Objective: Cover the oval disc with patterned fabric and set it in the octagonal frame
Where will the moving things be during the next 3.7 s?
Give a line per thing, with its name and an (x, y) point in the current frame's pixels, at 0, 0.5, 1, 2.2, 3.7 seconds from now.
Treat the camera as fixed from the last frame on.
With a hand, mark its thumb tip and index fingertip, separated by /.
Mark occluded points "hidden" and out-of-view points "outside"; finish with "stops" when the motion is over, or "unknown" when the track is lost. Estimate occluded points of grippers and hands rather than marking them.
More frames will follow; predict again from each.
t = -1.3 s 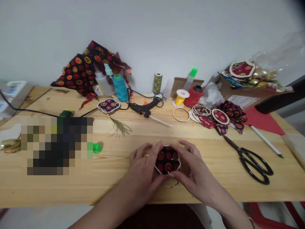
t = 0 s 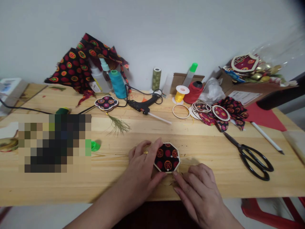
left hand: (162, 169)/(161, 140) (161, 170)/(161, 138) (150, 155)/(162, 135) (152, 157)/(163, 138) (161, 172)/(156, 142)
right hand: (178, 186)/(173, 174) (178, 184)/(172, 174) (178, 184)/(173, 175) (178, 184)/(173, 175) (182, 145)/(177, 138)

